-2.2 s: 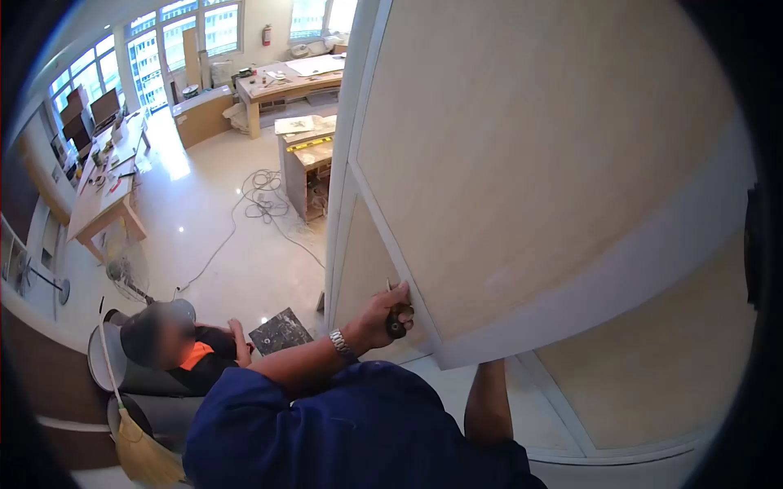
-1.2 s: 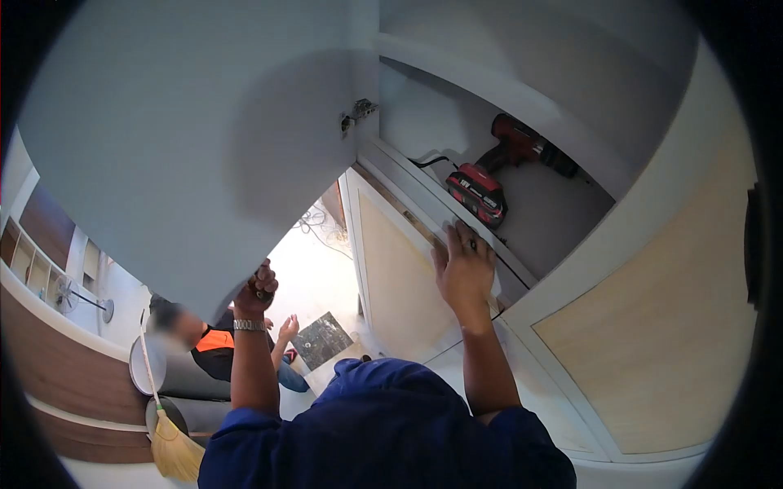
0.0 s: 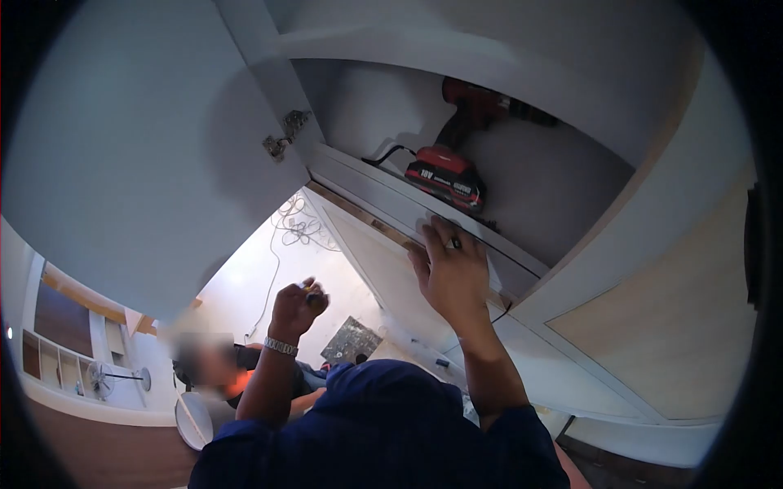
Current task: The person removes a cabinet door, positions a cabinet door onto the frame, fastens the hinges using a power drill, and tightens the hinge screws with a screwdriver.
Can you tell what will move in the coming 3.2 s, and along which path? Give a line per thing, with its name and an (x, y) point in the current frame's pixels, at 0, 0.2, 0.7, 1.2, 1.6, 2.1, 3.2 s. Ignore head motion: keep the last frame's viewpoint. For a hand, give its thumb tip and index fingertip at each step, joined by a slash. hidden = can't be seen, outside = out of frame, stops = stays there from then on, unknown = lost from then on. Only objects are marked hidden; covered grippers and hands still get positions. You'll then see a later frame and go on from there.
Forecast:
white-framed wooden cabinet door: (141, 153) (141, 153) (141, 153) (141, 153) (141, 153) (125, 137) (109, 129)
black and yellow screwdriver: (313, 297) (366, 215) (401, 159) (401, 162) (391, 161) stops
left hand: (302, 287)/(308, 278) (347, 198)/(341, 180) (391, 139)/(358, 120) (379, 153)/(351, 133) (227, 279)/(236, 271) (185, 289)/(191, 276) (191, 284)/(194, 271)
right hand: (418, 251)/(430, 228) (415, 250)/(425, 227) (416, 253)/(426, 229) (414, 253)/(424, 229) (328, 194)/(339, 176) (305, 113)/(310, 115) (291, 116)/(307, 107)

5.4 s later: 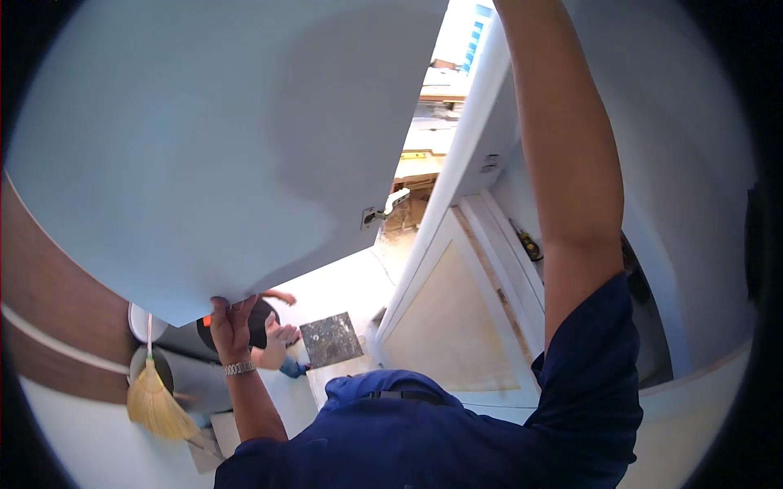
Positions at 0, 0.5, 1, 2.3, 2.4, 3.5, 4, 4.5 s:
white-framed wooden cabinet door: hidden (215, 199) (253, 180) (277, 299) (281, 301) (303, 297) stops

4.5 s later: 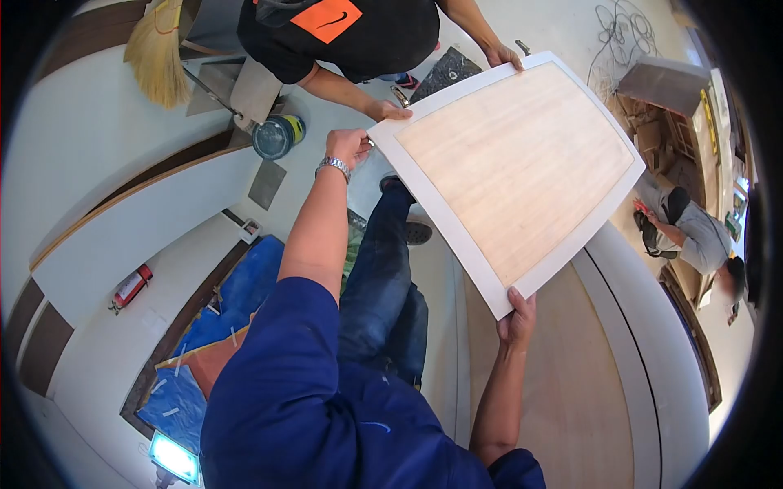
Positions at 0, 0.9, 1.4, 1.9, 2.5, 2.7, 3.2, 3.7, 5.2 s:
white-framed wooden cabinet door: (514, 169) (521, 167) (534, 168) (591, 111) hidden hidden hidden hidden hidden
left hand: (365, 134)/(369, 135) (377, 147)/(375, 150) (388, 173)/(390, 177) (423, 213)/(423, 219) (374, 205)/(360, 217) (517, 383)/(494, 355) unknown
right hand: (511, 290)/(524, 267) (509, 288)/(522, 266) (515, 287)/(530, 263) (605, 245)/(611, 226) outside outside outside outside outside

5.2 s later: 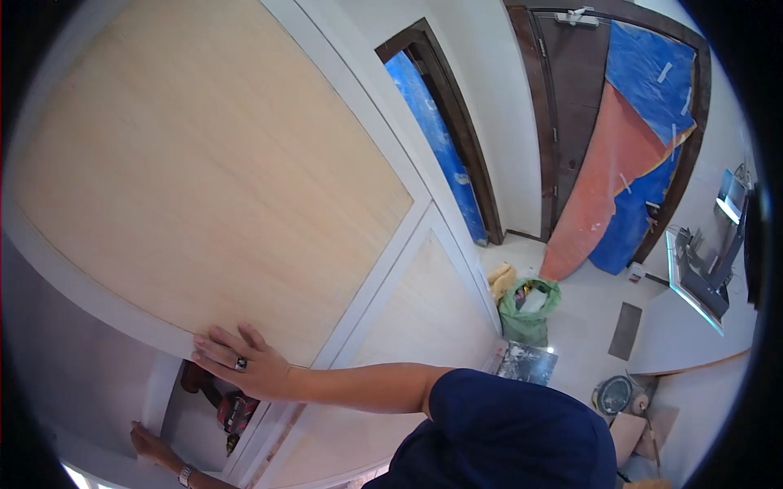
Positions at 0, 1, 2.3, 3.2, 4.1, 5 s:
white-framed wooden cabinet door: (220, 171) (157, 223) (163, 249) outside (468, 123) outside
right hand: (230, 369)/(198, 352) (233, 369)/(195, 357) (238, 366)/(196, 354) (317, 435)/(263, 442) (646, 247)/(693, 223) (650, 169)/(693, 170)

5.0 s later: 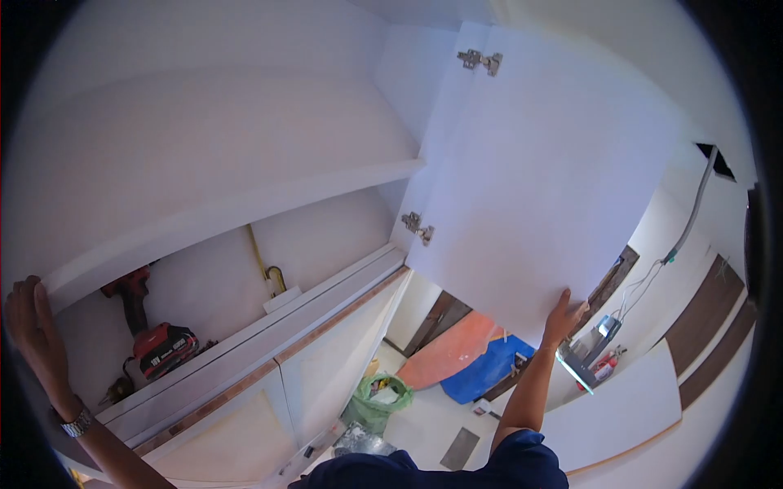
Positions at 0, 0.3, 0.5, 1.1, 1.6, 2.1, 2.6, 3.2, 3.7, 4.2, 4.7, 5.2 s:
white-framed wooden cabinet door: (544, 183) (545, 187) (544, 187) (533, 215) stops
red cordless drill: (141, 318) (141, 318) (141, 318) (141, 318) (141, 318) (141, 318) (143, 319) (148, 328) (199, 384) (307, 352) (353, 326) (366, 317)
small screw: hidden hidden hidden hidden hidden hidden hidden hidden (247, 284) (351, 288) (390, 270) (391, 264)
left hand: (37, 290)/(30, 278) (39, 298)/(32, 281) (38, 299)/(30, 281) (39, 286)/(34, 283) (39, 285)/(36, 283) (51, 335)/(42, 317) (136, 292)/(141, 293) (138, 296)/(143, 300) (192, 373)/(198, 366) (320, 356)/(318, 349) (368, 332)/(363, 333) (382, 320)/(377, 320)
right hand: (569, 290)/(588, 299) (567, 288)/(587, 299) (563, 289)/(588, 298) (315, 307)/(312, 302) (214, 341)/(206, 344) (220, 337)/(210, 340) (221, 306)/(217, 301) (221, 304)/(219, 299) (254, 283)/(250, 288) (361, 276)/(355, 281) (393, 263)/(390, 266) (396, 260)/(390, 260)

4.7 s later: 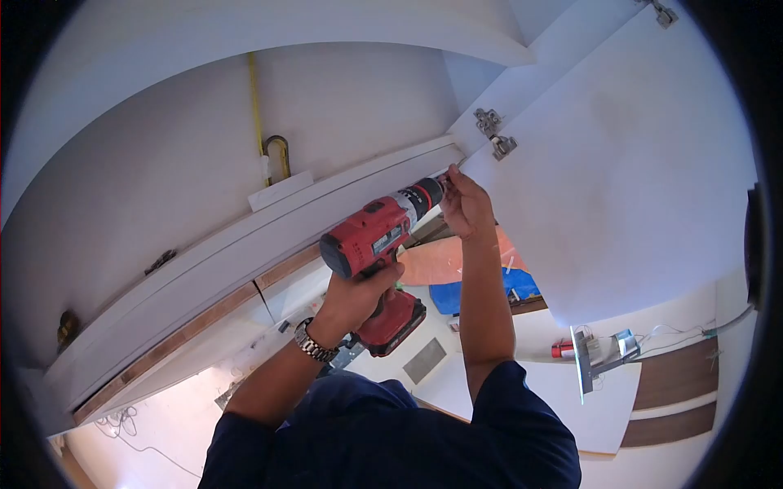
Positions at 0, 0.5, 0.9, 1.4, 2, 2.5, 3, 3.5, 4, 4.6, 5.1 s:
red cordless drill: (379, 251) (397, 235) (427, 189) (432, 179) stops
left hand: (401, 270)/(392, 268) (420, 248)/(412, 244) (449, 197)/(443, 196) (453, 186)/(448, 181) (453, 182)/(448, 179) stops
right hand: (454, 169)/(449, 172) (457, 165)/(450, 163) (477, 133)/(468, 127) (479, 129)/(471, 119) (480, 128)/(469, 118) (479, 126)/(468, 115) (479, 131)/(470, 117) (479, 129)/(469, 116) (477, 127)/(465, 117) (505, 172)/(487, 164) (516, 184)/(498, 177)

